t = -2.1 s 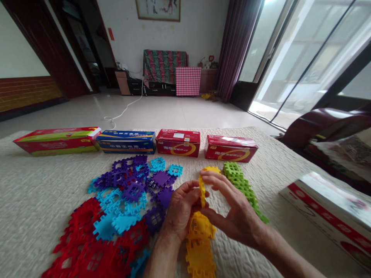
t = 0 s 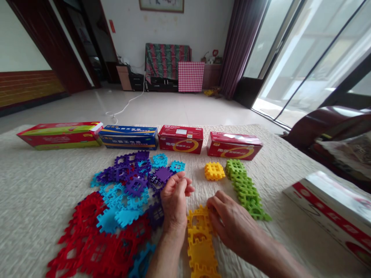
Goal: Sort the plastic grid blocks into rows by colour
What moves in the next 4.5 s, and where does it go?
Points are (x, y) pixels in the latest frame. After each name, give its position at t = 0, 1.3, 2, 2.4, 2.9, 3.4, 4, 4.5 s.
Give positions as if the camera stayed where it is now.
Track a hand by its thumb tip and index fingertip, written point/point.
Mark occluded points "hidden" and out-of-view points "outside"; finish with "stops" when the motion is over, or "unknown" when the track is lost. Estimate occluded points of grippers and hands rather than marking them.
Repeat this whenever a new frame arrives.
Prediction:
yellow solid grid block: (209, 216) (217, 186) (217, 181) (218, 181) (218, 181) (218, 181) hidden hidden
yellow open frame block: (198, 220) (198, 220) (198, 220) (199, 221) (209, 206) (209, 210) (216, 193) (220, 183)
right hand: (214, 212)/(213, 217) (225, 195)/(211, 179) (223, 190)/(212, 175) (208, 216)/(208, 218) (215, 205)/(216, 208) (225, 226)/(214, 219) (221, 204)/(214, 196) (224, 191)/(218, 182)

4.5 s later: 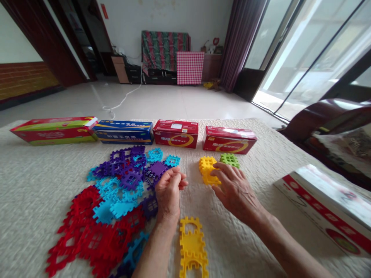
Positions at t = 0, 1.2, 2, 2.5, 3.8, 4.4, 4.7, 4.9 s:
yellow arch frame block: (190, 228) (189, 228) (197, 202) (210, 180) (211, 181) (211, 181) (211, 181) hidden
yellow solid grid block: (192, 242) (192, 242) (192, 242) (192, 242) (191, 242) (199, 208) (201, 208) (212, 186)
right hand: (216, 184)/(210, 175) (198, 224)/(187, 220) (204, 197)/(200, 195) (217, 177)/(214, 175) (200, 224)/(199, 233) (207, 221)/(196, 207) (207, 216)/(198, 206) (216, 195)/(210, 184)

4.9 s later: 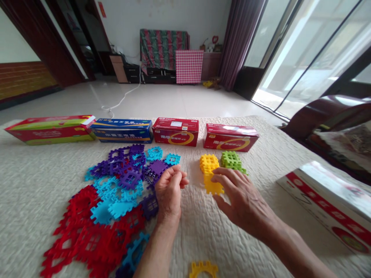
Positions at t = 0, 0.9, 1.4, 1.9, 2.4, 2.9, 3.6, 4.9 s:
yellow arch frame block: (203, 272) (203, 272) (203, 246) (201, 228) (201, 222) (216, 189) stops
left hand: (182, 170)/(180, 168) (182, 172)/(181, 168) (184, 172)/(183, 168) (184, 174)/(185, 168) (186, 173)/(186, 169) (187, 173)/(186, 169) (187, 174)/(190, 170) (97, 167)/(97, 161)
right hand: (218, 193)/(212, 183) (209, 254)/(203, 252) (211, 252)/(212, 254) (213, 264)/(204, 248) (210, 240)/(202, 225) (220, 200)/(216, 187) (204, 229)/(195, 232) (162, 170)/(171, 155)

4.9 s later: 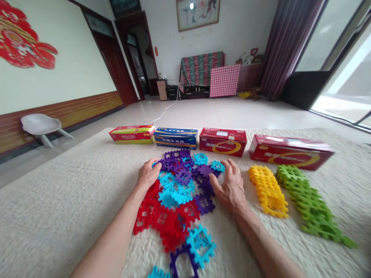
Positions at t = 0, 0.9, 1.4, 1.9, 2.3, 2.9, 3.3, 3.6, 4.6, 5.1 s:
red solid grid block: hidden hidden hidden hidden hidden hidden hidden hidden (160, 175) (167, 168)
heap of red, purple and blue blocks: (177, 193) (175, 198) (169, 204) (169, 203) (165, 199) (162, 200) stops
left hand: (158, 163)/(157, 159) (167, 165)/(169, 161) (147, 178)/(150, 165) (152, 181)/(155, 172) (146, 175)/(149, 170) (144, 173)/(148, 169) (147, 173)/(149, 177) (147, 171)/(150, 166) (149, 172)/(156, 169) (149, 172)/(155, 170)
right hand: (211, 174)/(219, 162) (189, 190)/(191, 171) (186, 190)/(187, 172) (180, 195)/(180, 177) (173, 189)/(173, 174) (174, 197)/(173, 180) (177, 193)/(177, 184) (177, 189)/(172, 186) (161, 178)/(158, 169) (171, 171)/(166, 168)

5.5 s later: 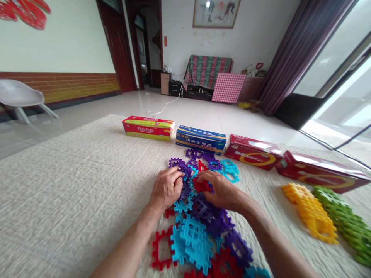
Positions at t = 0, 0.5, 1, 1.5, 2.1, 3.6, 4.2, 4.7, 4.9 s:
red solid grid block: (202, 185) (243, 175) (263, 185) stops
small stack of red grid blocks: hidden hidden hidden hidden hidden (173, 186) (171, 189) (164, 184) (165, 182)
light blue window grid block: hidden hidden hidden (196, 186) (179, 197) (198, 182) (195, 188) stops
left hand: (179, 177)/(185, 175) (181, 177)/(184, 175) (180, 178)/(184, 176) (179, 176)/(183, 174) (166, 167)/(169, 161) (175, 186)/(180, 174) (171, 182)/(180, 177) (164, 173)/(170, 165) (162, 173)/(169, 165)
right hand: (209, 191)/(198, 187) (243, 182)/(237, 166) (268, 191)/(257, 178) (201, 172)/(199, 163) (176, 203)/(174, 183) (196, 179)/(191, 171) (184, 190)/(178, 186) (175, 198)/(169, 200) (170, 204)/(165, 207)

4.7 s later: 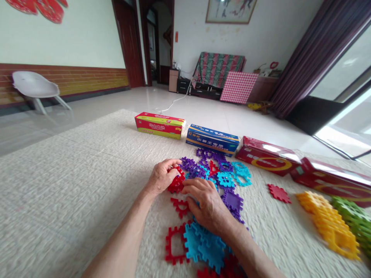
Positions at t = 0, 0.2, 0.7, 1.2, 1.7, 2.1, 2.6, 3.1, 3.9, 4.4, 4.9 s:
small stack of red grid blocks: (176, 181) (177, 180) (178, 179) (186, 176) (196, 178) (233, 188) (263, 212) stops
red triangular grid block: (180, 207) (180, 207) (180, 207) (180, 207) (180, 207) (180, 207) (180, 207) (180, 207) (238, 194) (296, 233) (296, 238)
left hand: (176, 171)/(182, 163) (174, 171)/(180, 163) (174, 169)/(179, 162) (181, 165)/(182, 158) (194, 166)/(199, 164) (205, 174)/(207, 168) (179, 165)/(183, 163) (183, 173)/(192, 172) (212, 194)/(216, 183) (209, 202)/(216, 199) (203, 192)/(209, 192)
right hand: (188, 197)/(182, 198) (184, 202)/(178, 205) (185, 204)/(177, 196) (198, 185)/(195, 185) (202, 178)/(203, 173) (241, 183)/(238, 181) (266, 204)/(264, 198) (193, 209)/(190, 210) (247, 204)/(244, 196) (291, 236)/(288, 227) (295, 241)/(294, 226)

